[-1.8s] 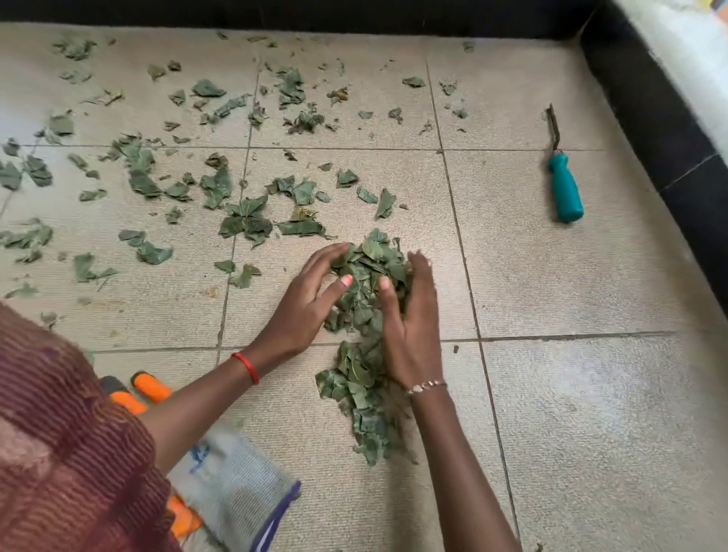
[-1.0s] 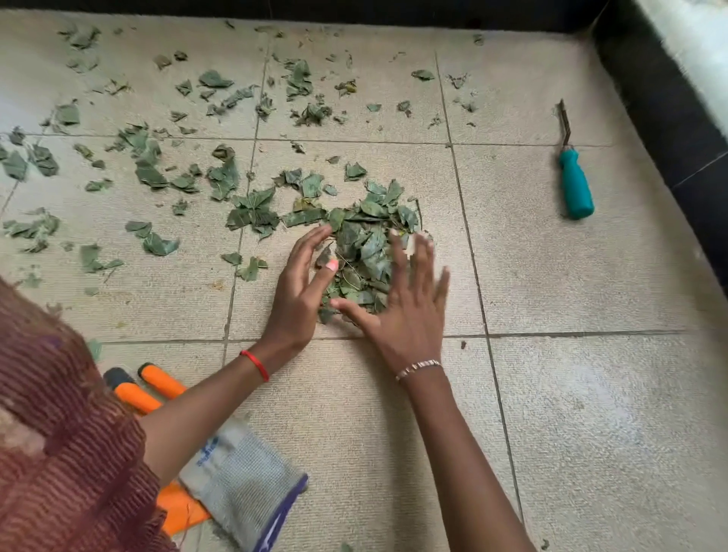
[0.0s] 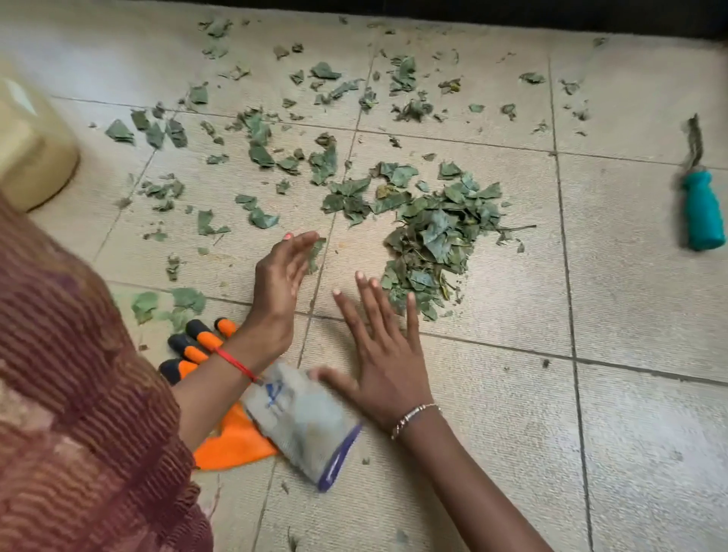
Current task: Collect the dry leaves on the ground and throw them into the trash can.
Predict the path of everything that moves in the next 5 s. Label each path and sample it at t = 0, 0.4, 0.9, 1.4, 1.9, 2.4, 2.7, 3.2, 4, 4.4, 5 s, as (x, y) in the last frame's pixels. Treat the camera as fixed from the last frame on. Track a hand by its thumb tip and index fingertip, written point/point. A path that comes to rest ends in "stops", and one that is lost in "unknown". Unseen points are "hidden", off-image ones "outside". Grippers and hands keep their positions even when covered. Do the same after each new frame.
bunch of dry green leaves: (438, 233) (441, 223) (431, 224) (404, 234) (413, 237) (409, 215) (395, 170) (402, 174) (398, 169) stops
left hand: (289, 238)/(318, 233) (284, 253)/(306, 245) (370, 231)/(345, 198) (363, 186)/(352, 157) (374, 197)/(358, 164) (370, 191)/(355, 161) (369, 186)/(352, 154) (384, 190)/(345, 147) (425, 157)/(385, 122) (423, 160)/(382, 123) (423, 164)/(386, 129)
right hand: (310, 366)/(341, 286) (351, 292)/(387, 244) (419, 232)/(476, 210) (429, 157)/(437, 150) (470, 252)/(538, 258) (363, 316)/(389, 242) (365, 183)/(403, 134) (436, 177)/(489, 171) (565, 118)/(604, 105) (469, 109)/(482, 86) (482, 99)/(498, 80)

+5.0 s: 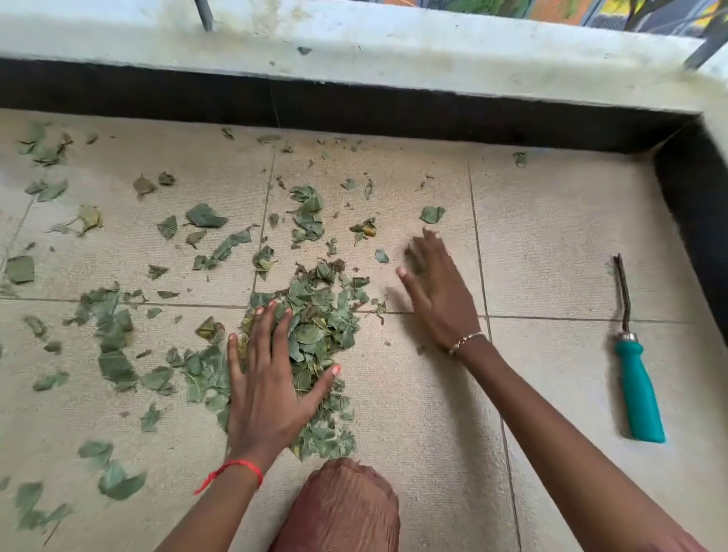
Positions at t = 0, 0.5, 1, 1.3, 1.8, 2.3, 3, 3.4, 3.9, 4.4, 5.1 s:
bunch of dry green leaves: (309, 347) (309, 347) (314, 338) (316, 335) (316, 338) (304, 359) (293, 358) (300, 360) stops
left hand: (336, 364)/(288, 305) (335, 362)/(289, 315) (336, 360)/(289, 315) (334, 355)/(290, 312) (333, 354)/(287, 304) (282, 365)/(251, 321) (171, 441)/(143, 393) outside outside outside outside
right hand: (400, 267)/(416, 229) (476, 158)/(514, 146) (323, 244)/(331, 209) (325, 237)/(344, 201) (294, 235)/(303, 205) (299, 292)/(279, 299) (285, 443)/(330, 381) (120, 509)/(109, 454) (127, 508)/(131, 445) (122, 509)/(138, 447) (122, 508)/(141, 448)

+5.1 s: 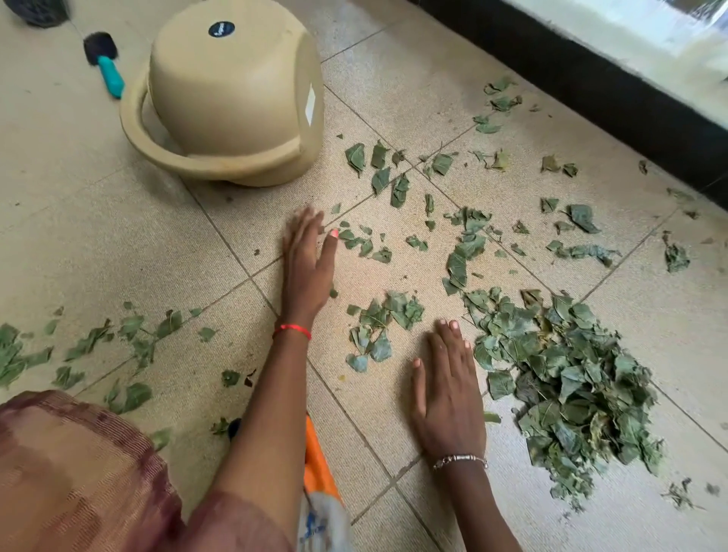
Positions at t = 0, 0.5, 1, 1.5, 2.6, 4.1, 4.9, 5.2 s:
bunch of dry green leaves: (571, 381) (571, 381) (571, 381) (571, 381) (556, 364) (478, 318) (477, 268) (467, 273)
left hand: (332, 228)/(321, 206) (338, 212)/(353, 205) (405, 260)/(418, 250) (353, 263)/(365, 250) (395, 278)/(379, 251) (398, 280)/(378, 251) (394, 278)/(380, 253) (396, 274)/(378, 251)
right hand: (416, 357)/(431, 331) (416, 357)/(431, 330) (424, 353)/(443, 323) (357, 411)/(348, 366) (562, 404)/(622, 432) (524, 350)/(586, 342) (449, 271)/(511, 237) (481, 224)/(513, 221)

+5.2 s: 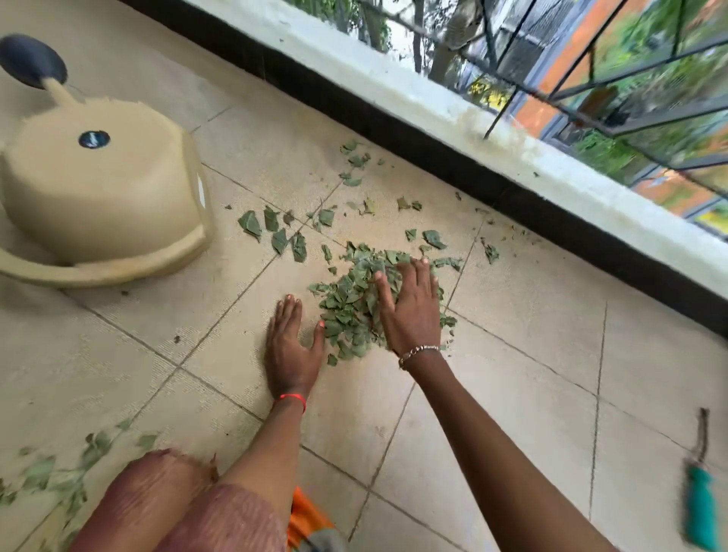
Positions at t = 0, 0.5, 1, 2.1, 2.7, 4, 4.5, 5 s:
left hand: (322, 320)/(297, 303) (319, 322)/(293, 302) (310, 321)/(294, 297) (394, 225)/(381, 204) (421, 238)/(392, 213) (415, 235)/(387, 213) (353, 206)/(336, 184) (359, 203)/(334, 181)
right hand: (380, 272)/(396, 260) (369, 211)/(382, 208) (419, 212)/(410, 205) (497, 233)/(512, 222) (481, 230)/(483, 216) (433, 220)/(423, 197) (411, 220)/(394, 198) (367, 165)/(360, 139)

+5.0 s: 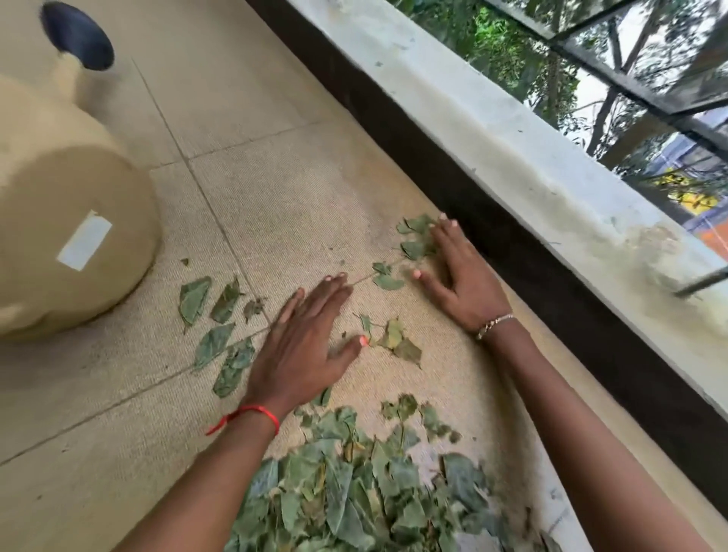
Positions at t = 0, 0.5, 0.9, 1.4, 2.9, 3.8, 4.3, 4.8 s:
bunch of dry green leaves: (358, 489) (358, 489) (352, 498) (323, 519) outside outside outside outside
left hand: (365, 334)/(352, 276) (363, 328)/(345, 268) (355, 324)/(340, 263) (247, 278)/(228, 241) (211, 454)/(213, 391) (239, 519)/(255, 436) (244, 537)/(252, 435) outside/(251, 431)
right hand: (416, 270)/(431, 221) (367, 284)/(360, 249) (367, 319)/(360, 278) (356, 333)/(353, 279) (336, 475)/(311, 420) outside/(386, 466) outside/(495, 470) (423, 524)/(446, 424)

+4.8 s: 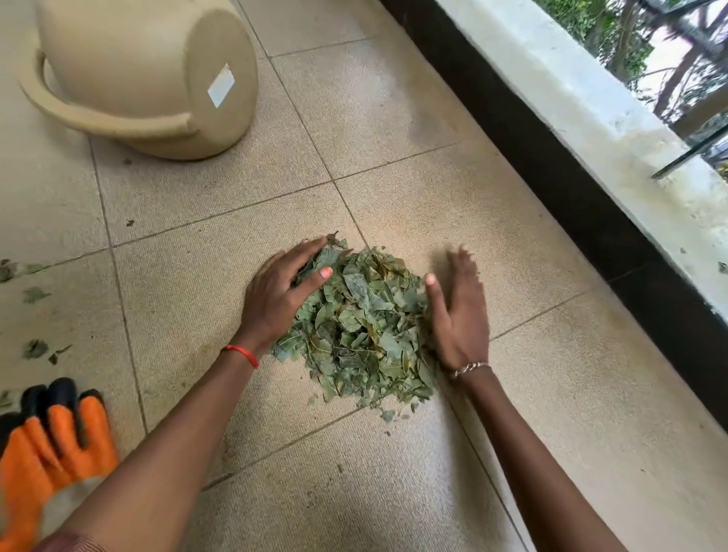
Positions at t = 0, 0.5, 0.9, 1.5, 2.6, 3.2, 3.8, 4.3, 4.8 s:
bunch of dry green leaves: (358, 324) (351, 322) (341, 322) (356, 299) hidden hidden hidden hidden hidden
left hand: (326, 264)/(321, 231) (327, 263)/(323, 232) (343, 270)/(345, 240) (343, 253)/(364, 245) unknown
right hand: (433, 276)/(455, 243) (391, 328)/(427, 286) (351, 295)/(380, 261) (362, 268)/(366, 253) unknown

